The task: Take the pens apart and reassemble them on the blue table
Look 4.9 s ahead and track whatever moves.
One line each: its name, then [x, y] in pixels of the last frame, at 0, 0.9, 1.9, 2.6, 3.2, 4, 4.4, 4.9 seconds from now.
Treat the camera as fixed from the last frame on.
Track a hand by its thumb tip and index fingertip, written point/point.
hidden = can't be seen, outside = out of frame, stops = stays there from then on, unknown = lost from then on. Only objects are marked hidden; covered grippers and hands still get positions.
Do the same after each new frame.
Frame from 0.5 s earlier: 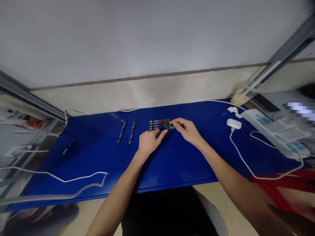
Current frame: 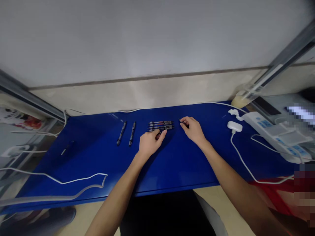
left hand: [165, 131]/[158, 140] [162, 130]/[162, 130] [157, 128]/[153, 137] [158, 128]/[154, 138] [158, 128]/[154, 138] [157, 127]/[154, 138] [169, 139]/[159, 143] [167, 133]/[156, 142]
right hand: [181, 123]/[180, 122] [174, 126]/[174, 128] [173, 127]/[174, 130] [174, 124]/[176, 133] [173, 129]/[173, 129] [173, 127]/[174, 129] [167, 133]/[171, 144] [181, 123]/[185, 122]

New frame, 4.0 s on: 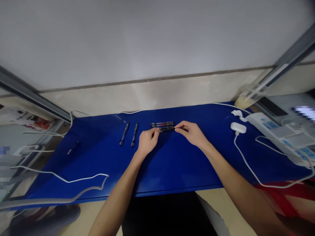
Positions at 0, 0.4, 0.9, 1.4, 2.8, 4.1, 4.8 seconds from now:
black gel pen with clear barrel: [161, 130] [162, 138] [161, 136] [160, 134] [167, 136] [161, 130] [181, 129]
dark pen grip tip: [183, 124] [183, 124] [183, 124] [179, 123] [173, 133] hidden hidden
left hand: [158, 129]/[155, 139] [171, 140]/[161, 144] [169, 135]/[158, 143] [167, 133]/[157, 141] [170, 138]/[169, 135] [162, 128]/[163, 127] [179, 140]/[176, 141]
right hand: [175, 129]/[175, 130] [168, 134]/[172, 145] [183, 124]/[187, 124] [182, 124]/[181, 123] [171, 132]/[177, 140] [166, 141]/[163, 131] [190, 115]/[184, 129]

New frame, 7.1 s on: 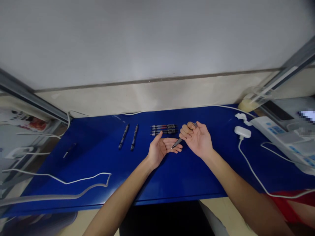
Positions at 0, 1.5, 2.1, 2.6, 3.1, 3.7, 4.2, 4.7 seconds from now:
black gel pen with clear barrel: [184, 136] [184, 136] [185, 135] [181, 129] [158, 135] [139, 130] hidden hidden
left hand: [163, 131]/[180, 142] [164, 131]/[180, 141] [166, 133]/[180, 140] [168, 134]/[171, 133] [154, 125]/[158, 123] [141, 128]/[139, 126] [135, 127]/[129, 125] [136, 127]/[131, 124]
right hand: [196, 120]/[197, 130] [196, 120]/[198, 130] [197, 120]/[198, 130] [195, 118]/[185, 124] [166, 150]/[171, 154] [168, 196]/[168, 196] [177, 213]/[183, 196] [177, 186]/[173, 183]

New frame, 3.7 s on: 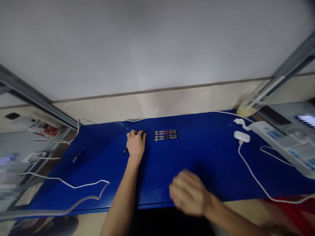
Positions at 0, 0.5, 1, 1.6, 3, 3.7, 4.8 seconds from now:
black gel pen with clear barrel: [143, 135] hidden hidden hidden hidden hidden [140, 143]
smartphone with lit screen: hidden hidden hidden [184, 212] [170, 220] stops
left hand: [144, 133]/[143, 131] [138, 132]/[133, 130] [139, 133]/[135, 130] [141, 133]/[135, 129] [141, 134]/[136, 130] [143, 134]/[136, 129] [167, 140]/[166, 137]
right hand: [170, 197]/[171, 198] [181, 220]/[186, 202] [180, 191]/[176, 188] [197, 223]/[187, 209] outside/[174, 206] [188, 223]/[183, 193] [173, 141]/[172, 139]

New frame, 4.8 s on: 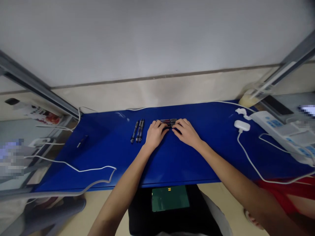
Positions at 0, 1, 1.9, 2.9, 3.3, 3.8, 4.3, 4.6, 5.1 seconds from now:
left hand: [168, 129]/[167, 126] [170, 131]/[169, 133] [149, 210]/[153, 194] [172, 131]/[175, 126] [169, 132]/[169, 129] [171, 132]/[170, 130] [171, 133]/[170, 130] stops

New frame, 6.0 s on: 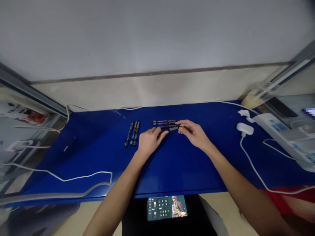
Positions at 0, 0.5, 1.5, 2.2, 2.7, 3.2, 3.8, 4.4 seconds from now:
dark pen grip tip: [173, 128] [175, 129] [184, 128] [188, 126] [188, 126] [188, 126] [188, 126] hidden
left hand: [167, 132]/[159, 135] [167, 133]/[160, 135] [166, 132]/[160, 135] [170, 136]/[167, 135] [161, 128]/[157, 137] stops
right hand: [180, 128]/[176, 125] [179, 126]/[176, 128] [180, 126]/[178, 126] [174, 132]/[175, 137] [178, 128]/[178, 129] [177, 129]/[177, 132] [178, 128]/[178, 135] [176, 130]/[177, 131]

